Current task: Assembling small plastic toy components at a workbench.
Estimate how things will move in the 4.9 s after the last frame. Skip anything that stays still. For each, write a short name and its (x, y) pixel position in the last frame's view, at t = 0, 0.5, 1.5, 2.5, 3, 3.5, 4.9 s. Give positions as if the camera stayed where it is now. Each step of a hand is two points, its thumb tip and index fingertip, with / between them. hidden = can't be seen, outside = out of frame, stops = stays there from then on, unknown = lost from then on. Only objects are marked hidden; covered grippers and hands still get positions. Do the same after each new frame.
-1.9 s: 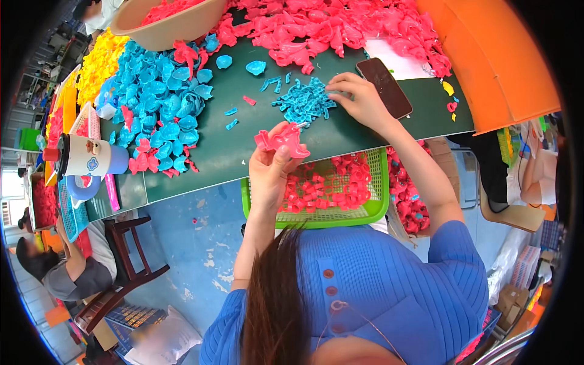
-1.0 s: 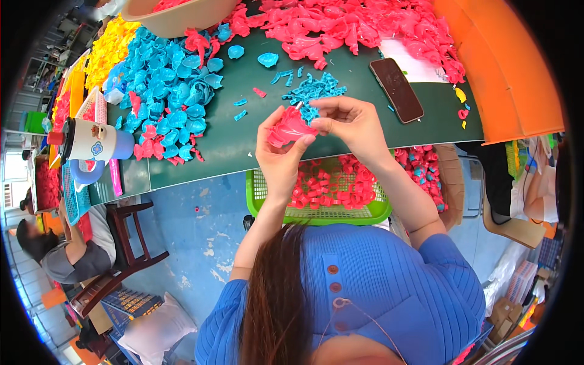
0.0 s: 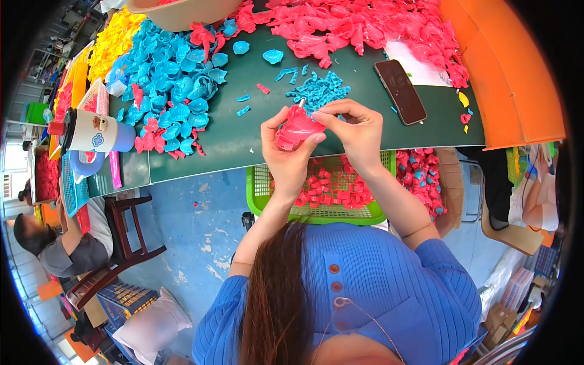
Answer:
pink toy shell half with metal pin: (297, 129) (294, 128) (270, 123) (270, 129) (264, 124) (245, 128) hidden
small blue toy teeth insert: (312, 116) (307, 115) (289, 93) (280, 114) (275, 113) (260, 119) hidden
blue curved toy belly piece: (273, 56) (273, 56) (273, 56) (273, 56) (273, 56) (273, 44) (263, 109)
left hand: (322, 136)/(287, 111) (315, 135)/(285, 112) (285, 127)/(261, 110) (290, 132)/(261, 114) (279, 125)/(258, 111) (252, 132)/(237, 118) unknown
right hand: (319, 119)/(320, 112) (325, 127)/(310, 117) (293, 101)/(299, 100) (296, 124)/(284, 113) (292, 117)/(280, 108) (280, 43)/(273, 41) (279, 106)/(279, 104)

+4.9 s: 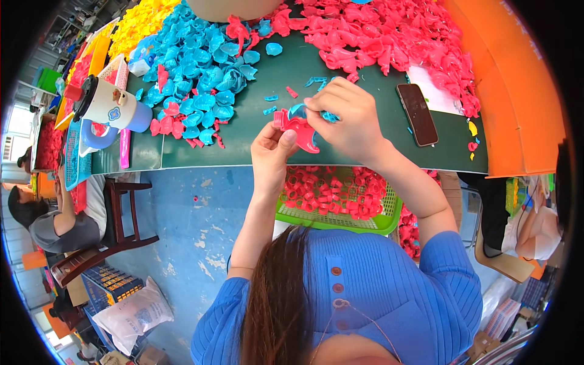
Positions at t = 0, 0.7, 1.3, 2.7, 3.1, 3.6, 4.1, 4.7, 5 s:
pink toy shell half with metal pin: hidden (296, 133) (292, 132) (234, 137) (241, 131) (217, 143) (217, 143) (259, 139) (263, 143)
small blue toy teeth insert: hidden (313, 143) (306, 141) (236, 144) (243, 136) (221, 149) (218, 148) (254, 139) (261, 139)
blue curved toy belly piece: (297, 110) (293, 114) (290, 117) (238, 125) (246, 122) (223, 135) (224, 134) (271, 150) hidden
pink toy shell half: (237, 30) (237, 30) (237, 30) (248, 30) (273, 24) (278, 69) (284, 132) (265, 129) (263, 136)
right hand: (313, 111)/(315, 108) (304, 112)/(311, 113) (303, 115)/(310, 115) (257, 25)/(257, 22) (274, 9)/(276, 6) (274, 108)/(274, 103) (291, 146)/(291, 126) (286, 149)/(268, 113) (284, 153)/(266, 118)

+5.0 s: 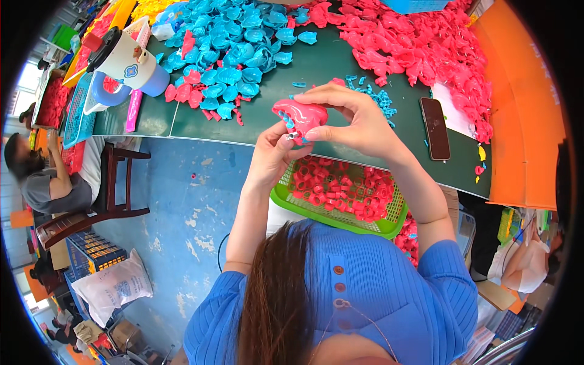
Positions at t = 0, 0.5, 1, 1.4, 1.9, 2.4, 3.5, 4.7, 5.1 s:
pink toy shell half with metal pin: (288, 126) (289, 127) (291, 124) (294, 126) (313, 127) (322, 147) (346, 163) hidden hidden
blue curved toy belly piece: hidden hidden hidden hidden (323, 122) (320, 133) (345, 153) hidden hidden
pink toy shell half: (304, 115) (306, 118) (308, 116) (311, 117) (318, 109) (344, 126) (373, 148) hidden hidden
left hand: (287, 136)/(301, 120) (287, 135)/(305, 123) (289, 131)/(307, 124) (291, 130)/(310, 125) (312, 131)/(302, 103) (322, 155)/(314, 119) (342, 173)/(339, 140) (330, 226)/(332, 218) (328, 229)/(330, 221)
right hand: (313, 139)/(301, 101) (311, 137)/(301, 105) (314, 135)/(305, 102) (315, 136)/(306, 104) (314, 140)/(319, 94) (334, 154)/(337, 126) (373, 160)/(374, 141) (453, 190)/(449, 206) (450, 67)/(457, 65)

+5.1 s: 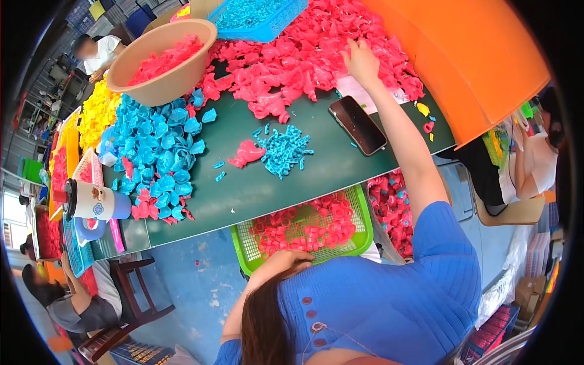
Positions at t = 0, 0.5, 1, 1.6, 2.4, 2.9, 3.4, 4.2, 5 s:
pink toy shell half with metal pin: hidden (380, 47) (291, 205) (264, 205) (264, 193) (263, 194) (263, 195) (260, 193) (218, 201)
small blue toy teeth insert: hidden hidden hidden (310, 148) (310, 153) (280, 176) (273, 181) (266, 184) (229, 196)
left hand: (308, 266)/(310, 257) (291, 258)/(296, 252) (280, 194)/(291, 183) (252, 205)/(262, 187) (253, 195)/(258, 179) (275, 202)/(250, 188) (278, 202)/(253, 190) (274, 199)/(251, 192) (212, 208)/(206, 197)
right hand: (346, 52)/(351, 45) (377, 34)/(376, 36) (280, 182)/(283, 183) (316, 150)/(319, 146) (309, 157)/(309, 156) (287, 179)/(286, 173) (285, 185)/(280, 178) (281, 197)/(273, 187) (213, 113)/(203, 112)

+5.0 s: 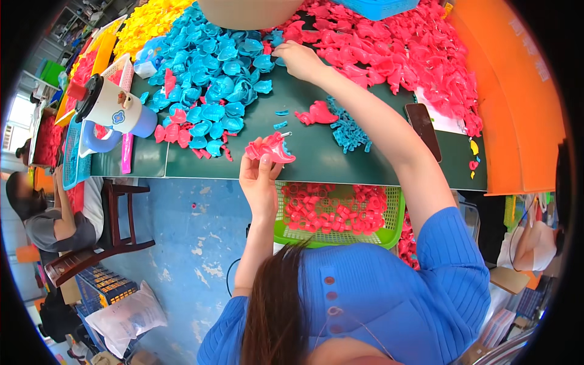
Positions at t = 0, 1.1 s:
pink toy shell half with metal pin: (270, 150) (311, 151)
small blue toy teeth insert: (286, 149) (327, 161)
blue curved toy belly piece: (280, 61) (316, 135)
left hand: (263, 155)/(257, 141) (300, 150)/(301, 141)
right hand: (287, 60)/(277, 55) (328, 135)/(329, 130)

